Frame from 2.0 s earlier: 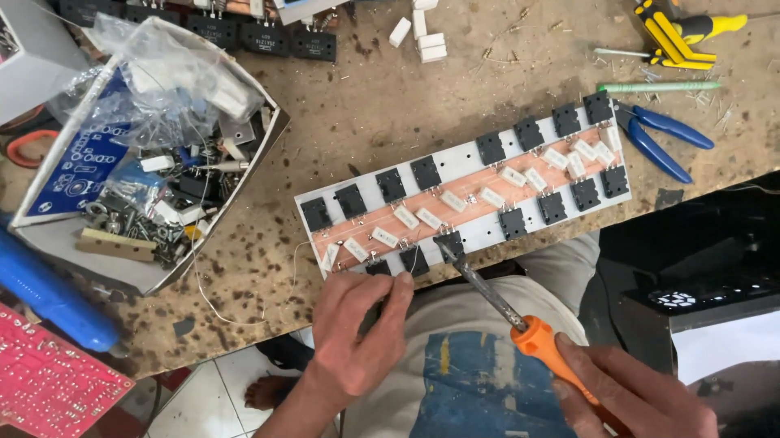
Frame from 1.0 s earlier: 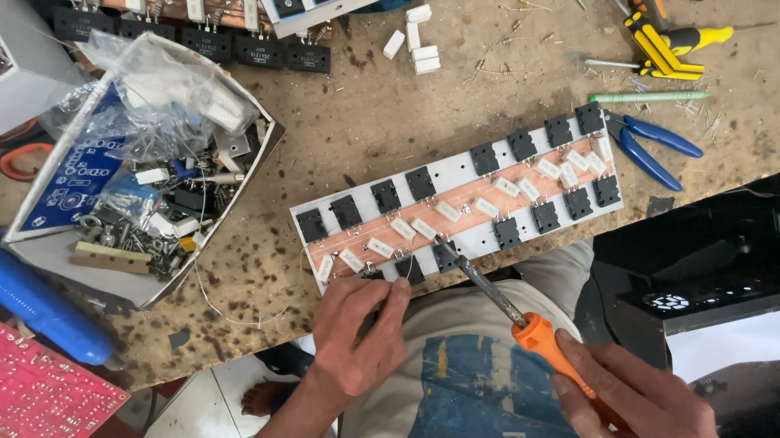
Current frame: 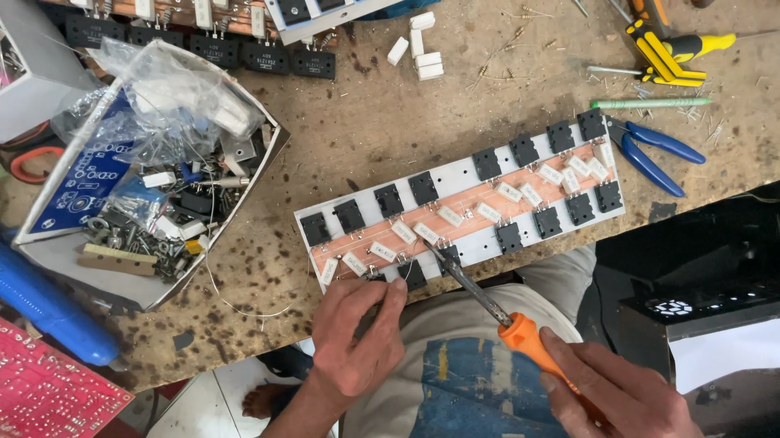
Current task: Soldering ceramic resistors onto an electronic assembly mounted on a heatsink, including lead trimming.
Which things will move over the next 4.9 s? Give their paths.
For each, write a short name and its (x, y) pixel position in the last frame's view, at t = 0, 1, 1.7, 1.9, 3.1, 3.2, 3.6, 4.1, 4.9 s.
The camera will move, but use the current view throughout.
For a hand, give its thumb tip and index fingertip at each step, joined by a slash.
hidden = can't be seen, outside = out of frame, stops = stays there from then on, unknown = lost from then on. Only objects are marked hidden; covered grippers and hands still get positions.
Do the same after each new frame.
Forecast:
orange-handled soldering iron: (517, 331) (509, 329) (508, 328) (508, 330) (512, 334) (512, 334) (514, 335) (561, 328) (556, 317)
thin solder wire: (262, 316) (257, 315) (257, 319) (258, 319) (242, 322) stops
left hand: (390, 295)/(397, 283) (394, 287)/(399, 279) (393, 281)/(403, 274) (397, 280)/(406, 273) (409, 247)/(383, 217) (407, 243)/(383, 218) (408, 238)/(388, 217) stops
right hand: (549, 391)/(540, 337) (550, 394)/(543, 336) (542, 389)/(534, 331) (540, 387)/(530, 333) (536, 395)/(524, 330) (535, 396)/(523, 334) (535, 396)/(525, 335) (576, 389)/(578, 338) (570, 378)/(569, 320)

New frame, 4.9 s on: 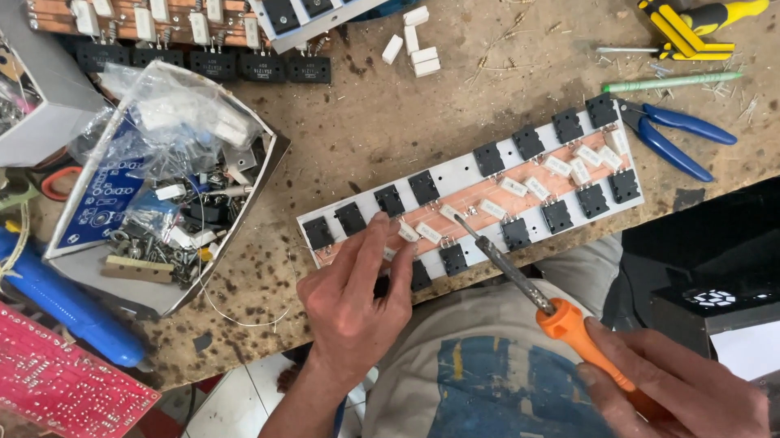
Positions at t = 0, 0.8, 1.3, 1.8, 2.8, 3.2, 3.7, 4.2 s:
orange-handled soldering iron: (559, 319) outside hidden hidden hidden outside stops
left hand: (410, 237)/(385, 217) (422, 241)/(392, 220) (258, 262)/(244, 240) (313, 273)/(308, 254) (389, 247)/(398, 235) (370, 234)/(384, 236) (375, 244)/(392, 235) (366, 240)/(387, 233)
right hand: (584, 378)/(582, 318) outside unknown

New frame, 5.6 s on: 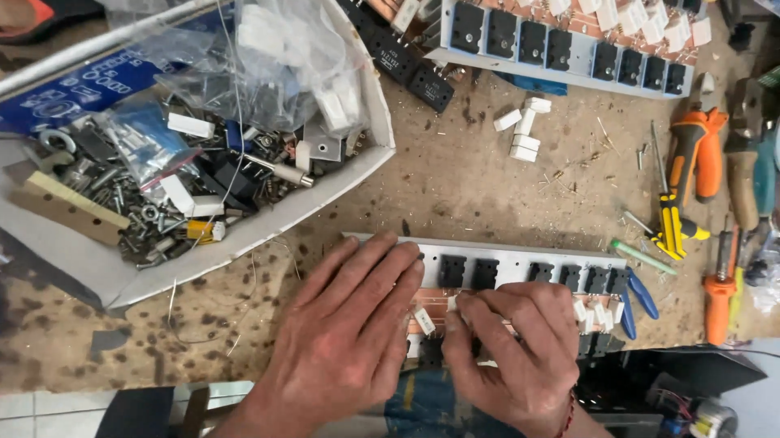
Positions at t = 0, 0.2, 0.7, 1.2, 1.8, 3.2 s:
copper circuit board with black transistors and white resistors: (490, 311) (470, 307) (486, 319) (530, 332) (510, 347) (509, 343)
left hand: (406, 315)/(421, 265) (404, 308)/(418, 265) (402, 311)/(417, 267) (430, 335)/(421, 276) (449, 387)/(438, 279) (430, 369)/(438, 277)
right hand: (455, 305)/(460, 305) (451, 300)/(452, 302) (474, 312)/(469, 302) (500, 399)/(524, 344) (483, 328)/(458, 325) (493, 305)/(458, 331)

